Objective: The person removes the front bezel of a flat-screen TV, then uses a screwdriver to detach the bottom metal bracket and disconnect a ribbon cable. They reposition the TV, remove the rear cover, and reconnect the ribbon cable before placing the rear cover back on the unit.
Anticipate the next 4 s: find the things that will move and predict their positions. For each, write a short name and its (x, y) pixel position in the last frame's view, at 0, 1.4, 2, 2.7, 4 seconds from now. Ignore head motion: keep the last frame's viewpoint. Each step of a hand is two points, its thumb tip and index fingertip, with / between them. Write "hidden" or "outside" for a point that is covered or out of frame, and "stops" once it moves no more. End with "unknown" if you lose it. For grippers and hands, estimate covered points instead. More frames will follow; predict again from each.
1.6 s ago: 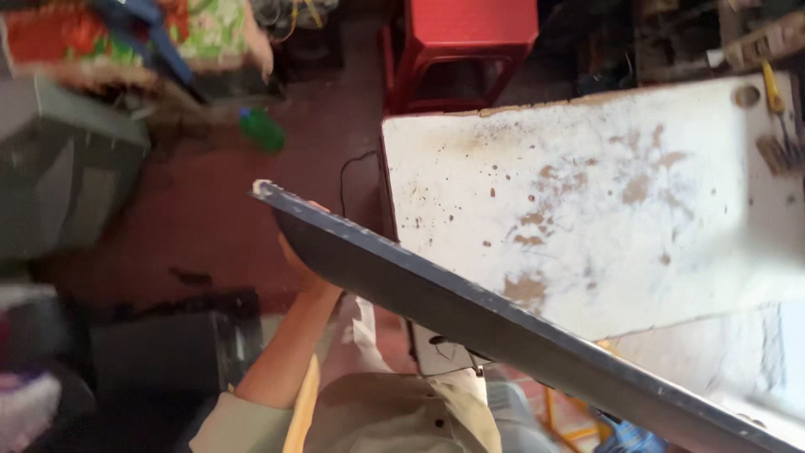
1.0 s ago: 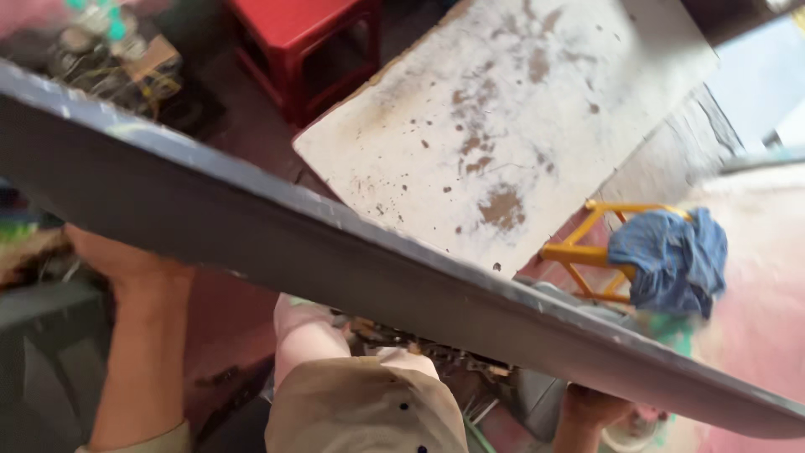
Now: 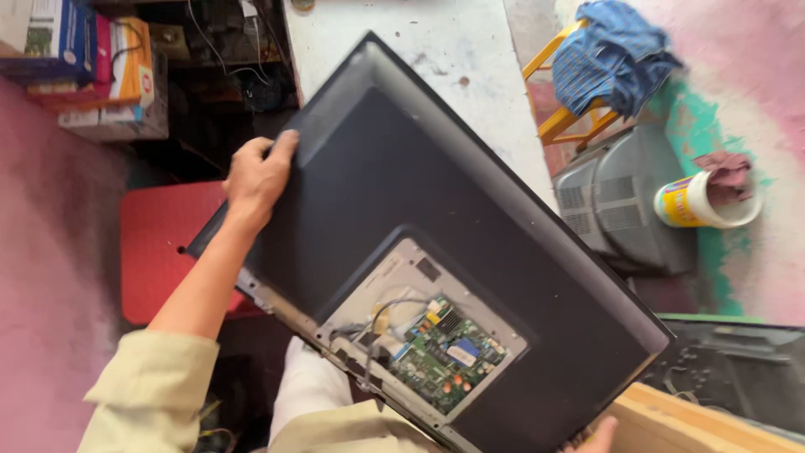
black flat-screen TV: (434, 258) (470, 221) (448, 167) stops
small yellow screwdriver: hidden (502, 385) (443, 263) (344, 184) (340, 169)
narrow black button strip with circuit board: hidden (302, 207) (316, 200) (327, 197) (342, 167)
right hand: (613, 404)/(574, 396) (498, 380)/(491, 388) (438, 236)/(439, 234) (339, 179)/(345, 174) (325, 159)/(341, 141)

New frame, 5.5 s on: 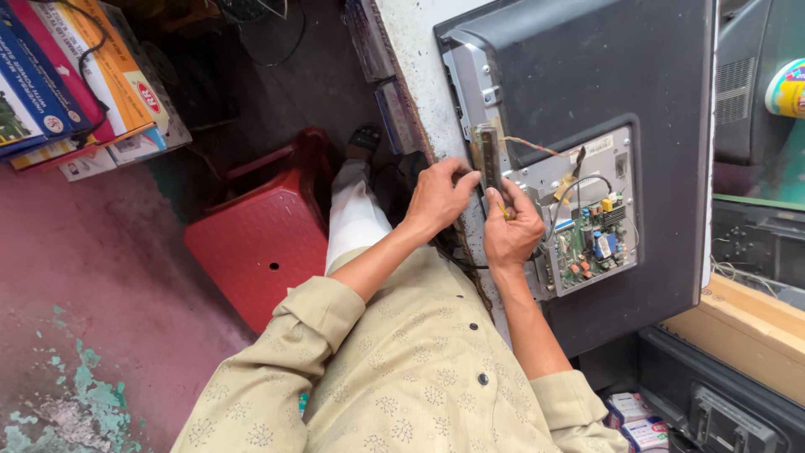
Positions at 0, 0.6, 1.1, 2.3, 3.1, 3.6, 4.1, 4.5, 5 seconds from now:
small yellow screwdriver: (508, 211) (482, 195) (468, 204) (457, 217) (459, 212) (462, 207) (497, 184) (516, 169) (521, 170)
narrow black button strip with circuit board: (488, 161) (471, 144) (464, 156) (446, 168) (449, 165) (457, 158) (475, 144) (487, 141) (492, 135)
left hand: (474, 173)/(467, 175) (454, 137)/(455, 140) (461, 140)/(455, 135) (433, 159)/(429, 147) (438, 156)/(429, 153) (451, 148)/(441, 146) (469, 114)/(472, 103) (481, 105)/(479, 103) (486, 102)/(483, 101)
right hand: (490, 189)/(503, 178) (475, 170)/(487, 159) (469, 178)/(482, 169) (453, 192)/(466, 181) (456, 191)/(470, 175) (461, 187)/(473, 166) (480, 175)/(484, 150) (493, 166)/(498, 149) (497, 163)/(501, 147)

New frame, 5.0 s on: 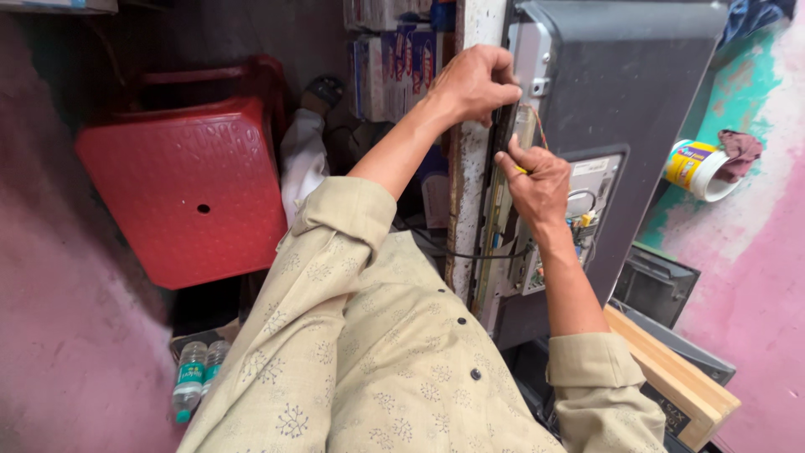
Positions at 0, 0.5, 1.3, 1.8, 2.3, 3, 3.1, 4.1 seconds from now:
small yellow screwdriver: (519, 169) (527, 176) (516, 178) (496, 176) (474, 176) (443, 240) (433, 243) (460, 182)
narrow black button strip with circuit board: (504, 126) (510, 122) (502, 126) (495, 127) (485, 124) (477, 119) (472, 114) (476, 129)
left hand: (513, 90)/(507, 88) (490, 86)/(519, 82) (500, 91)/(510, 88) (501, 99)/(495, 94) (488, 95)/(481, 89) (471, 149)/(474, 77) (464, 144)/(470, 77) (463, 93)/(456, 72)
right hand: (499, 155)/(506, 141) (506, 158)/(518, 137) (498, 159)/(511, 134) (489, 157)/(496, 143) (475, 159)/(484, 139) (449, 222)/(454, 217) (439, 227)/(444, 222) (467, 168)/(478, 163)

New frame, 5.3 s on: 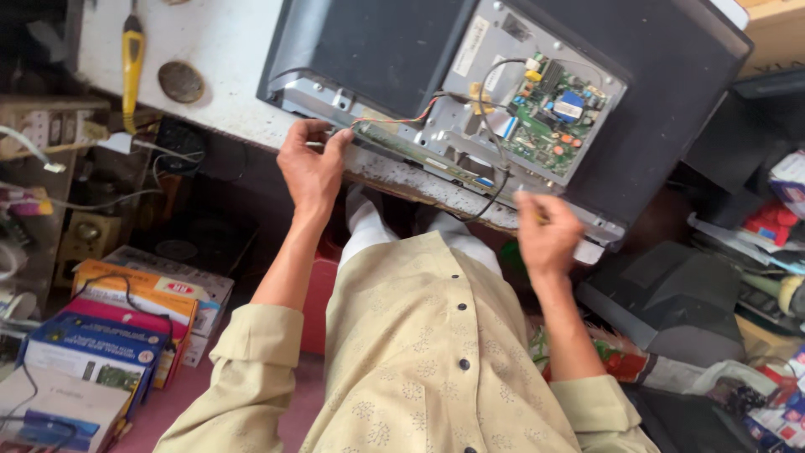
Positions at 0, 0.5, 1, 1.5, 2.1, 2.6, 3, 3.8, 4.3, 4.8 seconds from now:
small yellow screwdriver: (541, 216) (475, 174) (466, 166) (498, 184) (501, 152) (474, 121) (482, 120) (474, 117) (479, 115) (457, 177)
black power cable: (491, 201) (443, 185) (456, 145) (459, 150) (464, 133) (457, 129) (460, 133) (461, 131) (462, 129) (460, 143)
left hand: (346, 129)/(326, 126) (432, 176)/(430, 171) (460, 147)/(449, 144) (452, 145)/(451, 142) (453, 137)/(448, 137) (451, 137)/(446, 138) (459, 139)/(450, 144) (459, 144)/(451, 153) (458, 147)/(456, 148) (357, 138)/(327, 129)
right hand: (520, 193)/(528, 195) (453, 161)/(448, 179) (449, 154)/(442, 177) (480, 169)/(476, 171) (479, 139)/(482, 129) (460, 126)/(464, 125) (466, 124)/(462, 127) (462, 126)/(459, 124) (463, 119)/(470, 121) (439, 161)/(448, 162)

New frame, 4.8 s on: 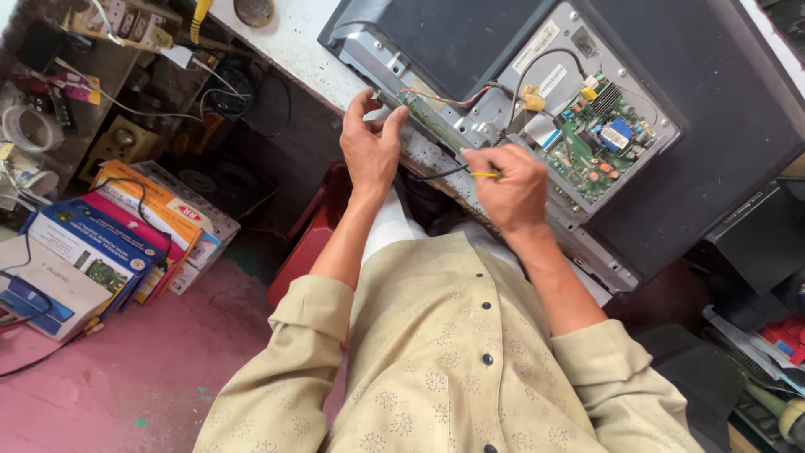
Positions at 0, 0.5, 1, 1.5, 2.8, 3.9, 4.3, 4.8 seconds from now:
small yellow screwdriver: (485, 175) (420, 155) (411, 157) (474, 161) hidden (682, 406) (660, 432) (616, 391)
narrow black button strip with circuit board: (405, 117) (406, 118) (407, 124) (400, 119) (424, 128) (397, 117) stops
red plastic stool: (308, 252) (308, 252) (308, 252) (308, 252) (308, 252) (346, 274) (358, 279) (342, 269)
left hand: (400, 111)/(375, 96) (399, 108)/(379, 106) (397, 109)/(379, 105) (405, 110)/(375, 95) (416, 115)/(400, 104) (373, 246)/(353, 244) (384, 263)/(362, 260) (403, 211)/(376, 194)
right hand: (473, 154)/(481, 158) (429, 144)/(437, 150) (429, 145)/(430, 149) (472, 143)/(472, 134) (553, 170)/(545, 164) (691, 375)/(675, 373) (647, 407)/(650, 406) (616, 374)/(604, 372)

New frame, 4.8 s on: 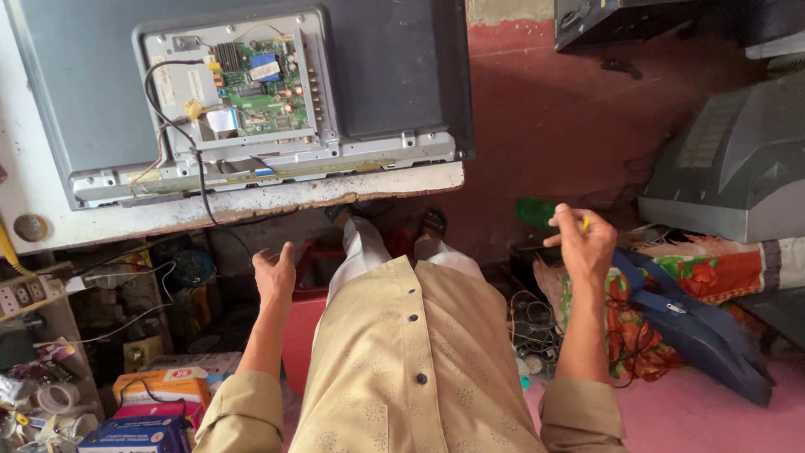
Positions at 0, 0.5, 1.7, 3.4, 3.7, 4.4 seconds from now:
small yellow screwdriver: (585, 224) (631, 199) hidden (387, 72) (319, 205) (268, 214)
black power cable: (204, 195) (204, 195) (204, 195) (204, 195) (204, 195) (245, 179)
black TV rear cover with stand: hidden hidden outside hidden outside (283, 389)
left hand: (290, 244)/(270, 250) (292, 269)/(267, 278) outside unknown
right hand: (567, 209)/(561, 218) (609, 176)/(600, 186) unknown

